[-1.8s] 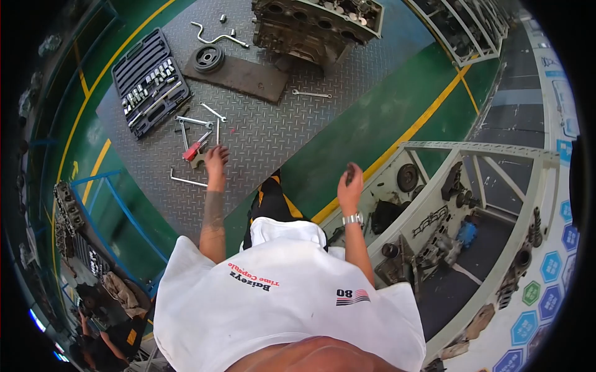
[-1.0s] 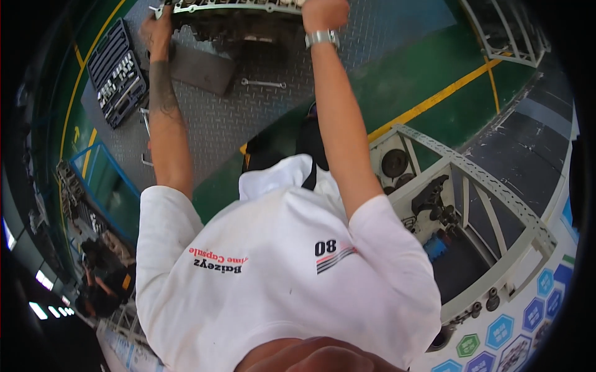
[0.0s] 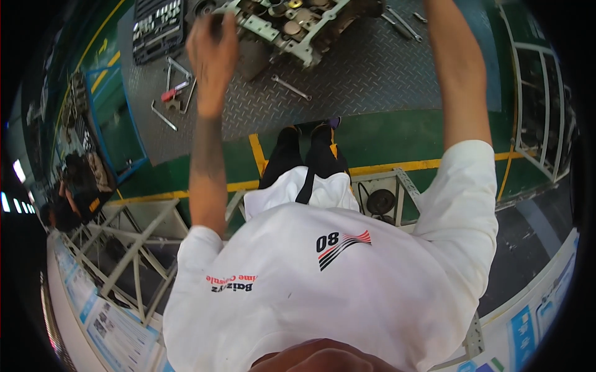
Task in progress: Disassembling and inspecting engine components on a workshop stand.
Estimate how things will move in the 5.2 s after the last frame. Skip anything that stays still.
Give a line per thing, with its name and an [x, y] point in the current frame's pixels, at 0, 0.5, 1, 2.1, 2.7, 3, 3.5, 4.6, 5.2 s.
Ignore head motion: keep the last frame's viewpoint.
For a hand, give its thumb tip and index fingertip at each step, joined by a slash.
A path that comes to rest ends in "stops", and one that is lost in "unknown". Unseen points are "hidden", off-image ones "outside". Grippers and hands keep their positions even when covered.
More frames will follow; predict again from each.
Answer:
chrome speed handle crank wrench: [231, 58] [231, 58] [231, 58] [231, 58] [231, 58] [231, 58] [231, 58] [231, 58] outside
small chrome socket: [256, 76] [256, 76] [256, 76] [256, 76] [256, 76] [256, 76] [256, 76] [256, 76] [202, 61]
left hand: [250, 17]/[247, 18] outside outside outside [234, 11]/outside [172, 171]/[174, 168] [129, 195]/[129, 191] [237, 38]/[247, 30] outside
right hand: outside outside [276, 6]/[279, 0] outside [272, 1]/outside [273, 6]/[271, 4] [273, 5]/[264, 1] [288, 86]/[299, 79] [232, 110]/[235, 104]

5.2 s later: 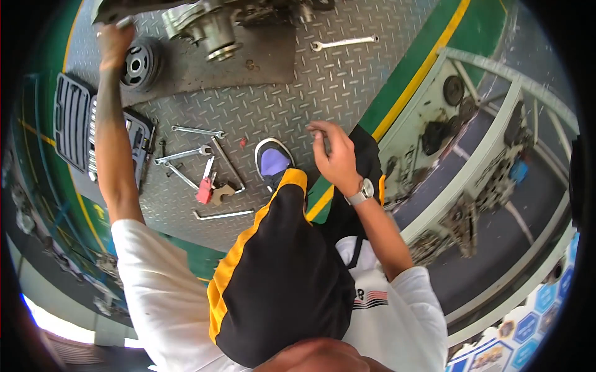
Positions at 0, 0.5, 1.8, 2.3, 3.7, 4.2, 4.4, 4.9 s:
chrome speed handle crank wrench: [123, 22] [246, 201] [349, 98] [352, 98] [341, 113] [330, 134] [307, 141] [343, 110]
small chrome socket: [151, 76] [127, 209] hidden [288, 36] [284, 32] [278, 30] [293, 33] [280, 28]
left hand: [135, 15]/[127, 13] [141, 164]/[150, 188] [279, 34]/[274, 39] [307, 66]/[312, 72] [337, 120]/[325, 126] [314, 117]/[315, 122] [321, 136]/[308, 141] [324, 121]/[317, 121]
right hand: [321, 136]/[319, 125] [290, 188]/[295, 154] [335, 141]/[330, 158] [329, 145]/[325, 160] [336, 168]/[327, 179] [344, 167]/[340, 174] [355, 169]/[349, 175] [343, 169]/[338, 175]

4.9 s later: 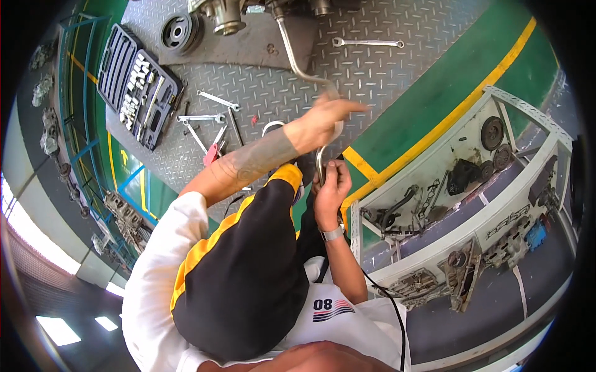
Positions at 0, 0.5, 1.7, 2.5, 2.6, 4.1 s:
chrome speed handle crank wrench: [331, 95] [272, 102] [344, 96] [385, 204] stops
small metal chain tensioner: hidden hidden [293, 35] [401, 149] [412, 171] [388, 275]
small chrome socket: [278, 13] [260, 15] [296, 53] hidden hidden hidden
left hand: [318, 108]/[313, 107] [294, 103]/[301, 103] [295, 39]/[279, 24] [394, 142]/[412, 139] [405, 167]/[423, 166] [185, 185]/[193, 175]
right hand: [332, 162]/[326, 168] [335, 157]/[321, 166] [348, 152]/[353, 164] [391, 164]/[391, 155] [402, 184]/[402, 173] [387, 275]/[392, 271]

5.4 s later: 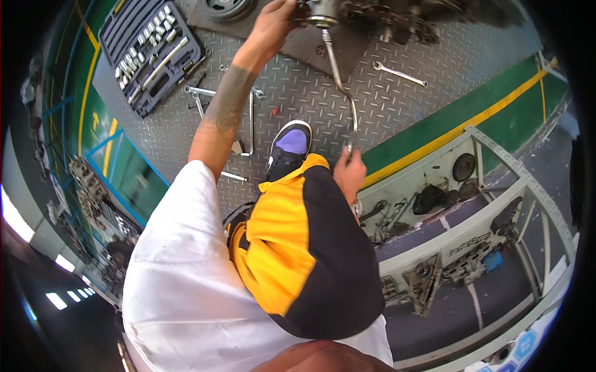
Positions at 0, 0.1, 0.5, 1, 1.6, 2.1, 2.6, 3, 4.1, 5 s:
chrome speed handle crank wrench: [348, 95] [340, 97] [272, 104] [289, 121] [342, 129] [326, 134] [340, 146] [327, 137] [342, 135] [321, 163]
small chrome socket: [325, 33] [338, 39] [293, 32] [259, 75] hidden hidden hidden hidden hidden hidden
left hand: outside/[304, 4] [299, 1]/[308, 9] [303, 48]/[317, 51] [250, 74]/[258, 77] [150, 61]/[141, 56] [180, 35]/[174, 29] [310, 22]/[322, 26] [318, 9]/[325, 17] outside [315, 5]/[323, 12]
right hand: [346, 149]/[349, 154] [355, 159]/[354, 166] [328, 171]/[327, 180] [353, 171]/[360, 177] [390, 198]/[396, 209] [365, 194]/[372, 208] [361, 212]/[363, 226] [347, 205]/[350, 218] [350, 203]/[353, 216] [338, 220]/[342, 231]

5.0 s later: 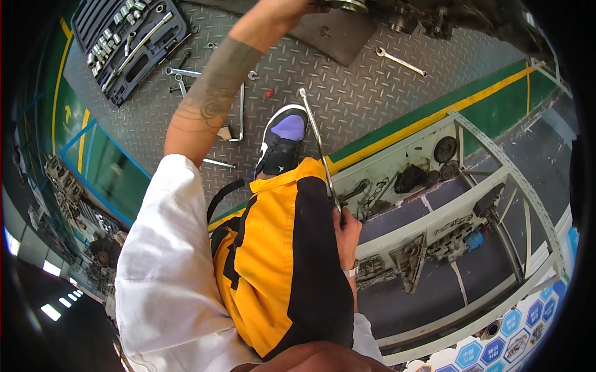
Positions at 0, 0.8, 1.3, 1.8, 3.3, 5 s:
chrome speed handle crank wrench: [321, 151] [311, 83] [308, 84] [304, 85] [349, 91] [349, 91]
right hand: [336, 207]/[340, 218] [329, 160]/[323, 175] [321, 160]/[318, 171] [316, 164]/[316, 174] outside outside

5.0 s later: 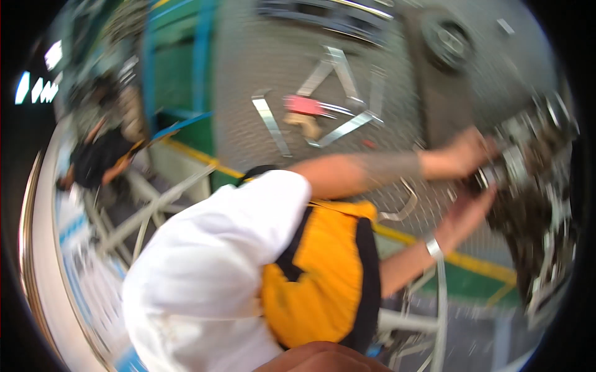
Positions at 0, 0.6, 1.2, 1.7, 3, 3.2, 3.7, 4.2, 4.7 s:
left hand: [491, 162]/[487, 162] [494, 154]/[488, 156] [493, 151]/[486, 156] [485, 157]/[483, 152] [484, 135]/[478, 155] [483, 137]/[477, 151] [485, 131]/[476, 150] [486, 133]/[478, 152] [484, 130]/[477, 146]
right hand: [495, 193]/[491, 177] [500, 183]/[492, 166] [499, 184]/[490, 167] [491, 182]/[484, 165] [490, 179]/[477, 164] [490, 180]/[477, 164] [489, 178]/[478, 163] stops

